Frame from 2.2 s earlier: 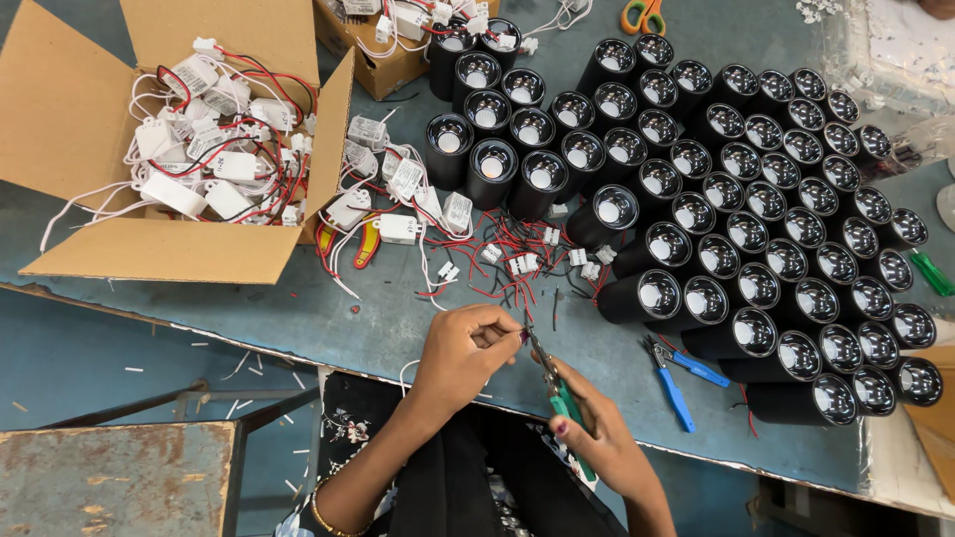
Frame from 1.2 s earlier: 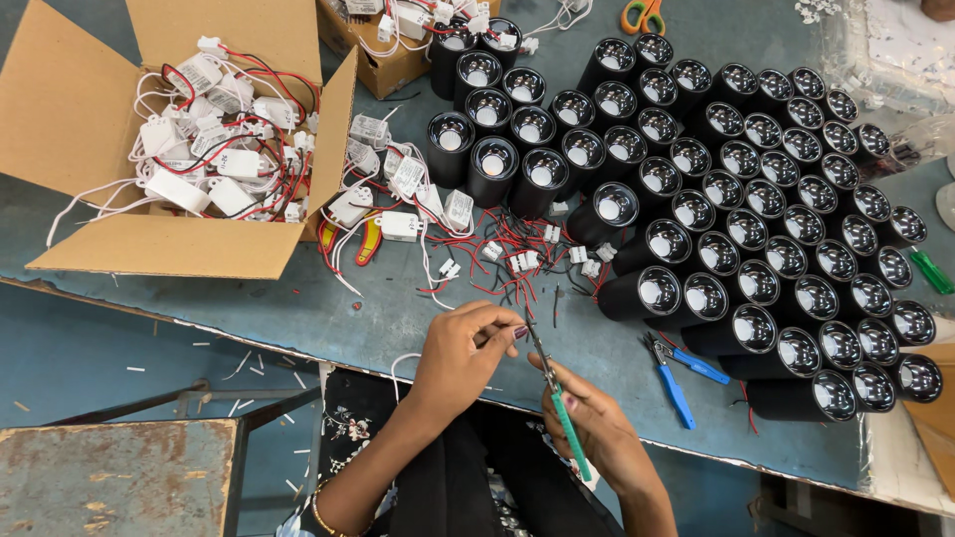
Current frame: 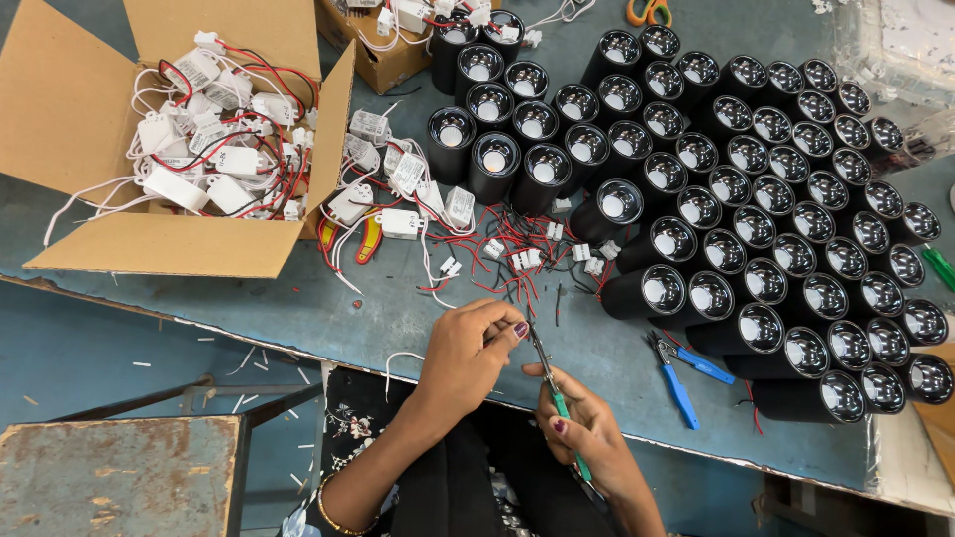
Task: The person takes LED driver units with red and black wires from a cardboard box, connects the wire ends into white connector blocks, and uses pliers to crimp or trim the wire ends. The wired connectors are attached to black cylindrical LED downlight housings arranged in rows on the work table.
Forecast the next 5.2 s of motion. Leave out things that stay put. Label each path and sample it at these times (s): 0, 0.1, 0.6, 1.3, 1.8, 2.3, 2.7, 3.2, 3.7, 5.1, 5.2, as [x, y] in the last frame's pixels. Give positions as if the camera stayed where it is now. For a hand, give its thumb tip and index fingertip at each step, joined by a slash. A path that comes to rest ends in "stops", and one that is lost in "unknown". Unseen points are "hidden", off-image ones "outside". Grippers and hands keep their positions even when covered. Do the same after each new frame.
green-handled wire stripper: [557, 395] [559, 393] [551, 397] [556, 400] [606, 375] [558, 331] [550, 348] stops
white LED driver with wires: hidden hidden hidden hidden [471, 371] [477, 351] [476, 353] [478, 350] [485, 354] hidden hidden
small white connector block: [533, 257] [533, 257] [533, 257] [533, 257] [533, 257] [533, 257] [528, 258] [540, 294] [547, 311] [546, 336] [546, 336]
left hand: [518, 332]/[519, 331] [520, 329]/[519, 326] [509, 325]/[513, 319] [513, 332]/[517, 333] [509, 325]/[518, 333] [502, 308]/[510, 305] [500, 309]/[505, 300] [504, 305]/[510, 298] [509, 315]/[517, 311] [520, 342]/[523, 340] [519, 344]/[522, 343]
right hand: [551, 420]/[530, 369] [551, 419]/[531, 367] [603, 389]/[524, 359] [534, 422]/[527, 367] [582, 405]/[557, 346] [556, 340]/[566, 298] [540, 267]/[531, 247] [546, 304]/[537, 280] [548, 324]/[545, 300] [541, 347]/[537, 334] [541, 346]/[538, 332]

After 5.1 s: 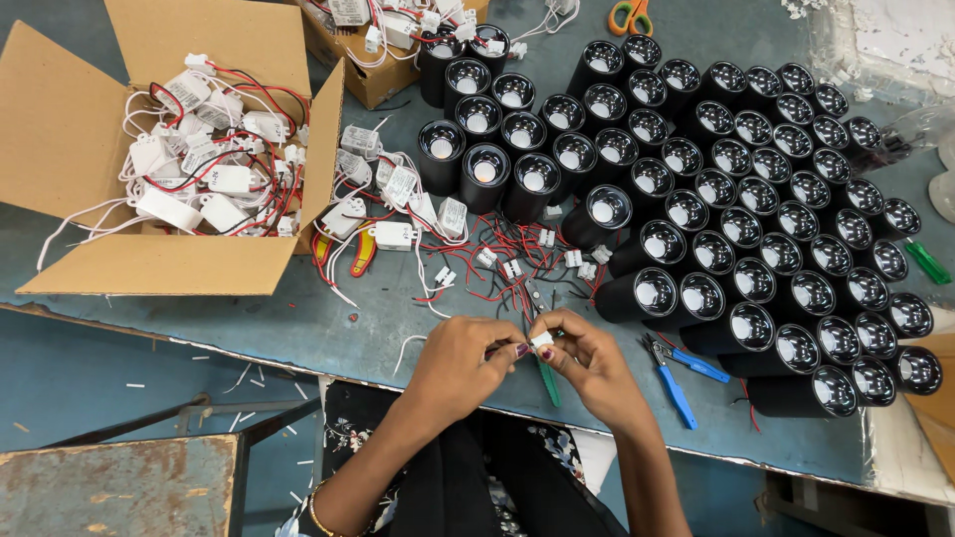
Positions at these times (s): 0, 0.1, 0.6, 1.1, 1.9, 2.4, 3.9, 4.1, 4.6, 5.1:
green-handled wire stripper: [546, 373] [546, 373] [546, 373] [546, 373] [571, 328] [607, 317] [609, 325] [594, 335] [594, 358] [588, 367]
white LED driver with wires: hidden hidden [458, 317] outside hidden hidden hidden hidden hidden hidden
white LED driver with wires: [392, 234] [392, 234] [392, 234] [392, 234] [392, 234] [395, 237] [488, 350] hidden hidden hidden
small white connector block: [542, 342] [541, 341] [484, 253] hidden hidden hidden hidden hidden hidden hidden
left hand: [516, 349]/[520, 347] [516, 351]/[518, 350] [462, 279]/[474, 280] outside [394, 288]/[428, 257] [379, 249]/[388, 219] [520, 346]/[517, 338] [524, 347]/[519, 340] [533, 343]/[525, 340] [536, 334]/[548, 327]
right hand: [537, 353]/[533, 340] [538, 352]/[534, 338] [570, 319]/[565, 306] [567, 319]/[564, 307] [546, 350]/[566, 309] [628, 338]/[586, 300] [623, 330]/[562, 329] [598, 371]/[564, 339] [587, 384]/[554, 344] [564, 459]/[550, 348]

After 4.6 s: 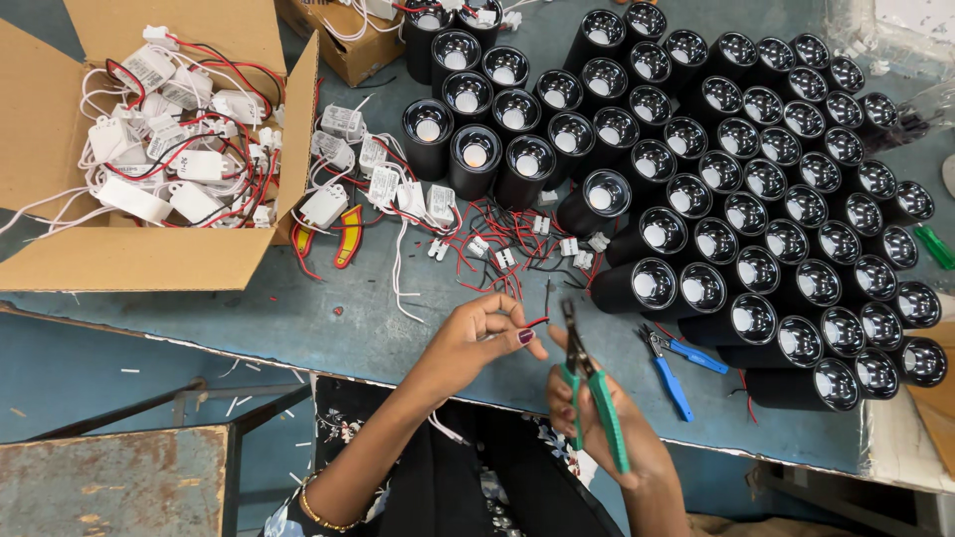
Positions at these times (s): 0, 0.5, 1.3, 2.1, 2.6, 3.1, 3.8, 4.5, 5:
green-handled wire stripper: [583, 376] [580, 391] [580, 395] [583, 402] [583, 409] [581, 406] [609, 377] [573, 404] [582, 402]
white LED driver with wires: hidden hidden hidden hidden hidden hidden [485, 392] [503, 377] hidden
left hand: [527, 335]/[519, 331] [530, 325]/[542, 318] [537, 331]/[545, 328] [540, 334]/[540, 323] [534, 339]/[537, 330] [540, 331]/[542, 329] [527, 347]/[535, 345] [536, 328]/[546, 321] [540, 331]/[550, 325]
right hand: [581, 376]/[549, 334] [557, 456]/[544, 339] [589, 398]/[549, 348] [582, 399]/[554, 349] [580, 409]/[551, 352] [559, 432]/[555, 351] [609, 426]/[566, 353] [546, 455]/[561, 339] [556, 451]/[572, 347]

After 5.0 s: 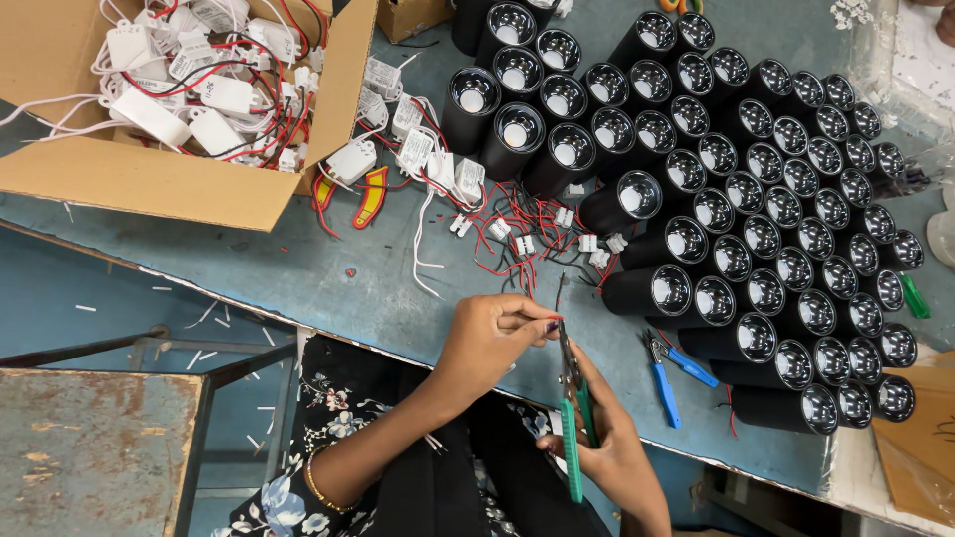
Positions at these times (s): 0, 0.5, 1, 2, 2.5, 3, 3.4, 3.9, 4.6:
right hand: [542, 444]/[570, 344] [598, 400]/[566, 349] [559, 427]/[560, 347] [571, 403]/[551, 346] [565, 426]/[561, 346] [562, 416]/[561, 344] [595, 384]/[561, 344] [578, 426]/[548, 343] [566, 403]/[552, 341]

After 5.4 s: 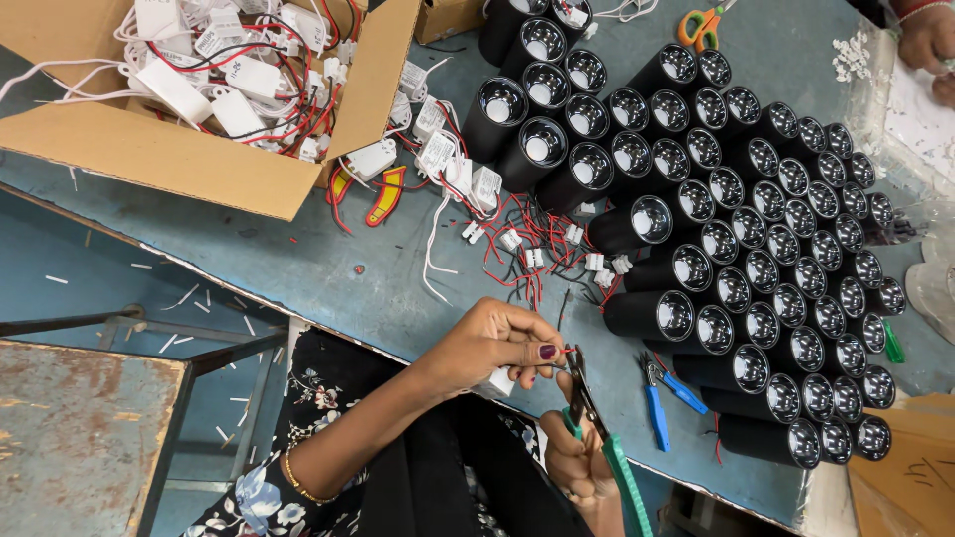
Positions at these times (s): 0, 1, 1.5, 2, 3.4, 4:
green-handled wire stripper: [588, 424] [565, 329] [560, 342] stops
white LED driver with wires: [497, 383] [474, 355] [470, 359] [472, 367] hidden hidden
small white connector block: [534, 258] [534, 258] [540, 261] [558, 327] [559, 351] [553, 350]
left hand: [551, 349]/[559, 357] [507, 305]/[513, 302] [505, 310]/[512, 303] [511, 324]/[518, 318] [525, 350]/[533, 344] [525, 350]/[525, 349]
right hand: [595, 452]/[564, 382] [566, 326]/[580, 291] [531, 272]/[541, 249] [560, 342]/[559, 315] [556, 356]/[548, 338] [542, 359]/[540, 341]

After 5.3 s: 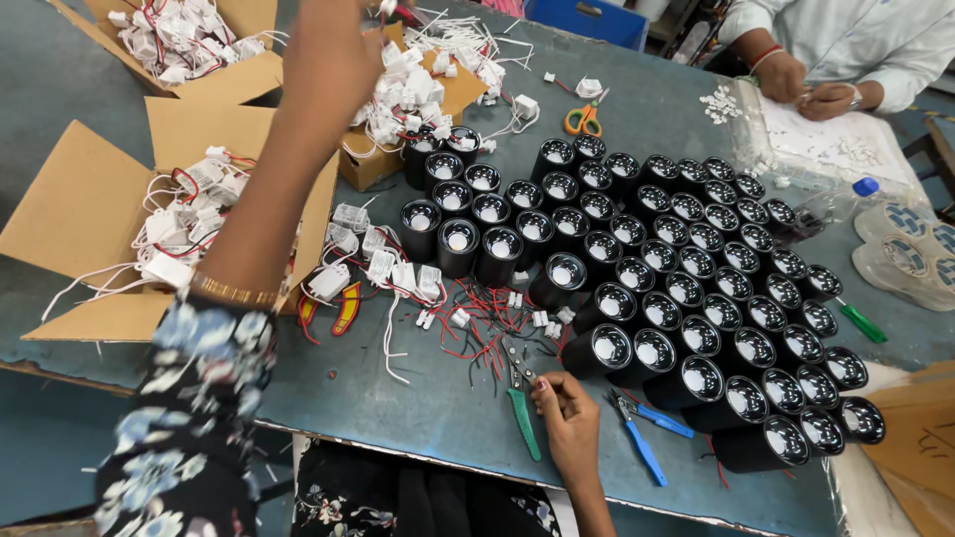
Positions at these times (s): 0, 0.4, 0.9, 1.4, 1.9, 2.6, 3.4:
green-handled wire stripper: [524, 389] [523, 384] [524, 385] [523, 387] [523, 385] [538, 390] [534, 449]
white LED driver with wires: [430, 282] [430, 282] [430, 282] [430, 282] [430, 282] [427, 271] [464, 433]
left hand: [389, 16]/outside [380, 319]/[406, 306] [383, 310]/[399, 285] [432, 328]/[434, 305] [388, 306]/[400, 293] [400, 246]/[400, 242] [489, 416]/[487, 415]
right hand: [542, 384]/[536, 384] [524, 396]/[535, 378] [508, 406]/[537, 372] [509, 405]/[538, 371] [509, 405]/[535, 371] [527, 405]/[549, 379] outside/[516, 432]

